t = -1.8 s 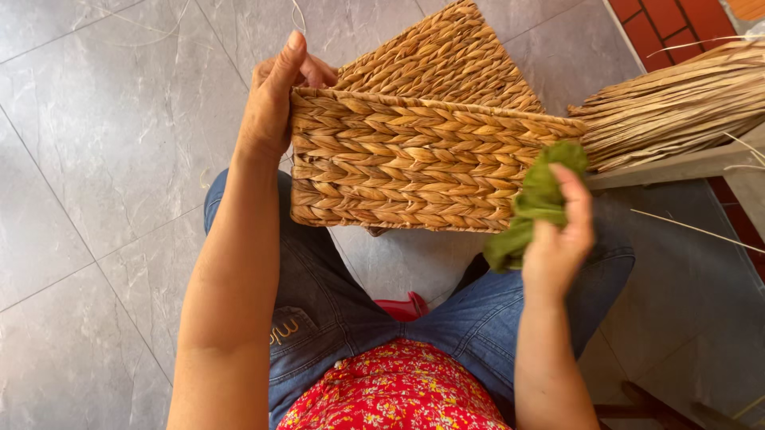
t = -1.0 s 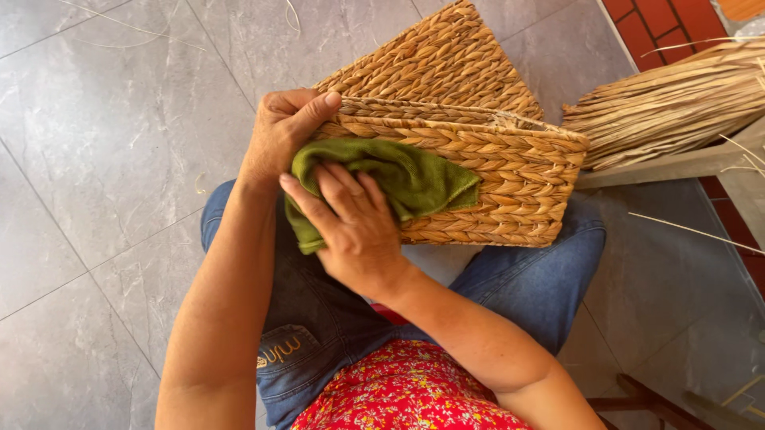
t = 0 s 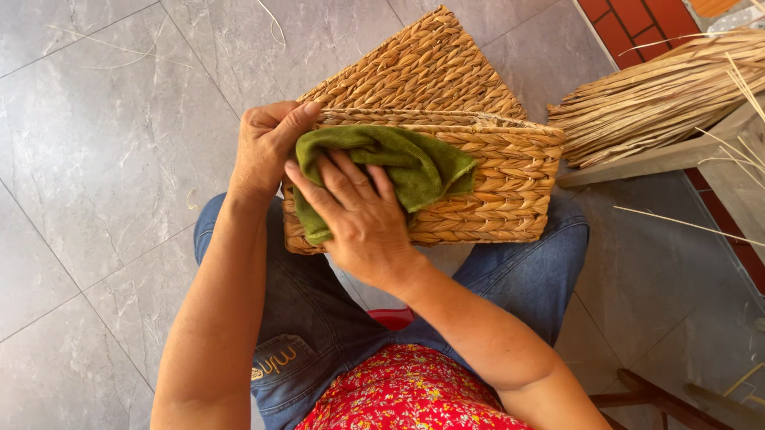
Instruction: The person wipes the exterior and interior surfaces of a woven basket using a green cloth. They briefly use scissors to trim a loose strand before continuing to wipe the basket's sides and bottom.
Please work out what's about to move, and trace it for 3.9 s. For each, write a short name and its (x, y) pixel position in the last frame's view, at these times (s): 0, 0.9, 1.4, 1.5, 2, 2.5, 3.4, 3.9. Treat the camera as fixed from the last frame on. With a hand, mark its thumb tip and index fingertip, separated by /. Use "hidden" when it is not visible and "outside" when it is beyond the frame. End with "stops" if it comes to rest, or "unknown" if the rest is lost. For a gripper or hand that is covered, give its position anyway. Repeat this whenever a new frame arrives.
green cloth: (380, 173) (383, 201) (456, 211) (493, 213) (468, 210) (374, 213) (414, 181) (522, 205)
left hand: (313, 103)/(313, 135) (307, 101)/(313, 135) (312, 99)/(313, 132) (313, 100)/(314, 133) (307, 98)/(307, 133) (308, 97)/(298, 135) (300, 94)/(295, 130) (303, 102)/(302, 136)
right hand: (319, 221)/(290, 164) (330, 246)/(301, 203) (426, 236)/(419, 210) (464, 227)/(469, 199) (409, 237)/(407, 200) (357, 248)/(317, 225) (353, 222)/(338, 171) (520, 196)/(541, 156)

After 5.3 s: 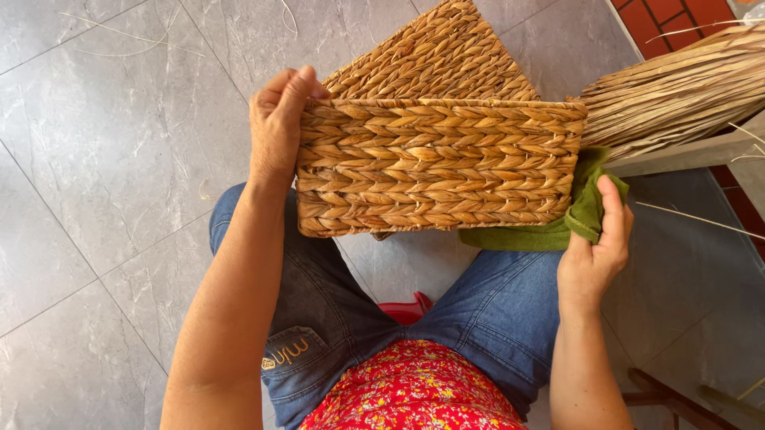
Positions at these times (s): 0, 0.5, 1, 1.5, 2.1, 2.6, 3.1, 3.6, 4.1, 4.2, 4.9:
woven rectangular basket: (438, 165) (443, 118) (432, 120) (428, 114) (433, 116) (432, 117) stops
green cloth: (580, 209) (591, 165) (562, 114) (535, 99) (473, 115) (425, 148) (458, 162) (449, 178) (415, 192) (452, 188) (453, 155)
left hand: (304, 72)/(320, 96) (257, 66)/(327, 65) (266, 68)/(290, 38) (312, 63)/(308, 34) (309, 58)/(311, 35) (305, 58)/(308, 37) (306, 55)/(309, 32) (304, 54)/(309, 33) (301, 56)/(306, 32) (301, 54)/(304, 29) (292, 52)/(299, 26)
right hand: (575, 209)/(594, 178) (589, 152)/(610, 121) (586, 64)/(603, 33) (523, 108)/(549, 63) (466, 124)/(460, 75) (374, 166)/(365, 125) (445, 172)/(430, 138) (398, 186)/(409, 155) (397, 204)/(375, 180) (438, 190)/(430, 164) (409, 159)/(411, 124)

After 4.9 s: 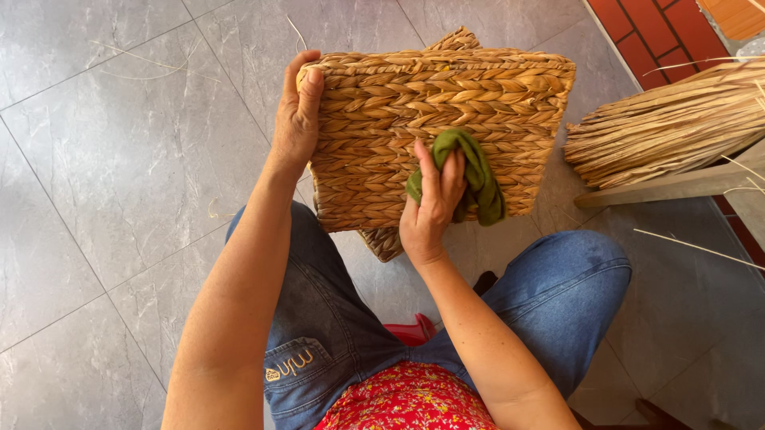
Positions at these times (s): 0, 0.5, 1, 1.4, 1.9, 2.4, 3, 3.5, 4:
green cloth: (460, 174) (508, 167) (399, 130) (520, 143) (425, 170) (456, 183) (444, 203) (441, 204) (516, 193)
right hand: (418, 178)/(421, 145) (508, 155)/(516, 125) (355, 147)/(342, 105) (515, 132)/(531, 89) (375, 195)/(357, 158) (438, 190)/(429, 164) (397, 222)/(391, 194) (418, 215)/(416, 196) (523, 191)/(541, 167)

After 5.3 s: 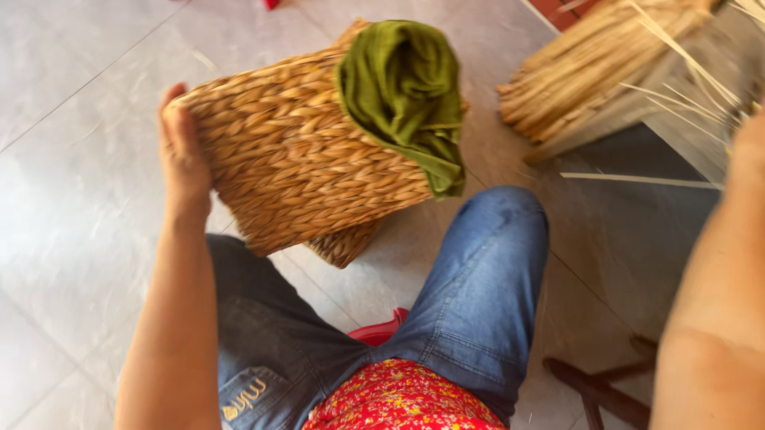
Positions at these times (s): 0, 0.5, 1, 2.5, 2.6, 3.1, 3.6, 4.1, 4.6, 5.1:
woven rectangular basket: (317, 149) (317, 140) (297, 142) (289, 139) (291, 141) (290, 140) (291, 139) (296, 138) stops
metal scissors: hidden hidden (545, 151) (345, 218) (350, 222) (345, 220) (349, 212) (351, 216) (355, 215) (349, 221)
left hand: (178, 108)/(182, 85) (173, 110)/(171, 83) (167, 115)/(162, 83) (167, 110)/(157, 78) (168, 109)/(157, 78) (169, 108)/(160, 76) (171, 106)/(162, 74) (173, 106)/(161, 72) (173, 103)/(158, 72) (175, 103)/(168, 77)

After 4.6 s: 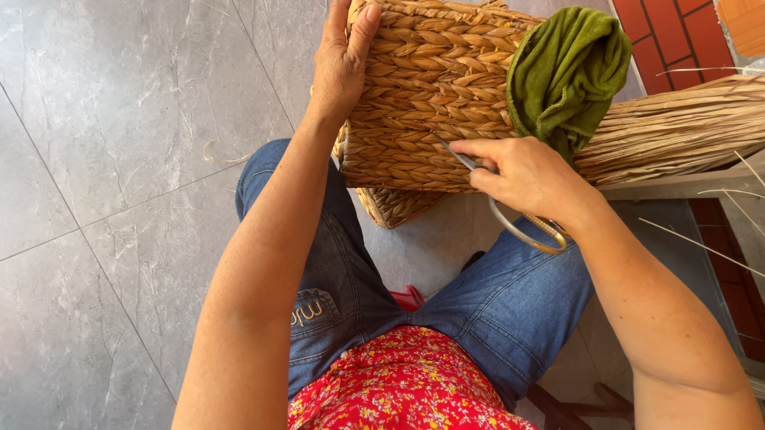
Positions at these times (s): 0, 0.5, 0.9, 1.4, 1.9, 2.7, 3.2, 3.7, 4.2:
woven rectangular basket: (457, 98) (454, 100) (430, 96) (437, 106) (431, 103) (431, 103) (440, 104) (435, 105) (436, 109)
metal scissors: (497, 191) (489, 195) (709, 207) outside outside outside outside outside outside
left hand: (372, 18)/outside (367, 19)/outside (357, 7)/outside (368, 18)/outside (376, 25)/(380, 20) (381, 34)/(370, 12) (397, 27)/outside (390, 24)/outside (394, 32)/(373, 5)
right hand: (478, 176)/(456, 144) (471, 179)/(453, 145) (715, 189)/(747, 152) outside outside outside outside outside outside

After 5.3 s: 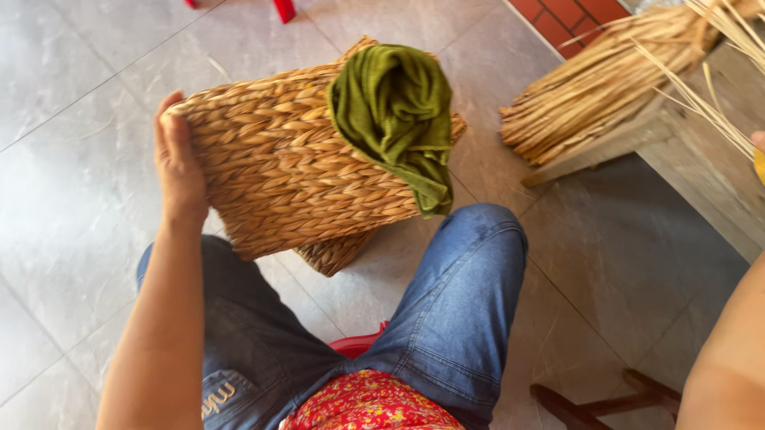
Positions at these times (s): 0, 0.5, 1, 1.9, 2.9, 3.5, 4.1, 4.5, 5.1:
woven rectangular basket: (305, 158) (314, 155) (309, 151) (317, 145) stops
green cloth: (394, 117) (380, 97) (307, 151) (315, 196) (303, 237) (431, 181) (319, 224) (440, 174) (317, 226)

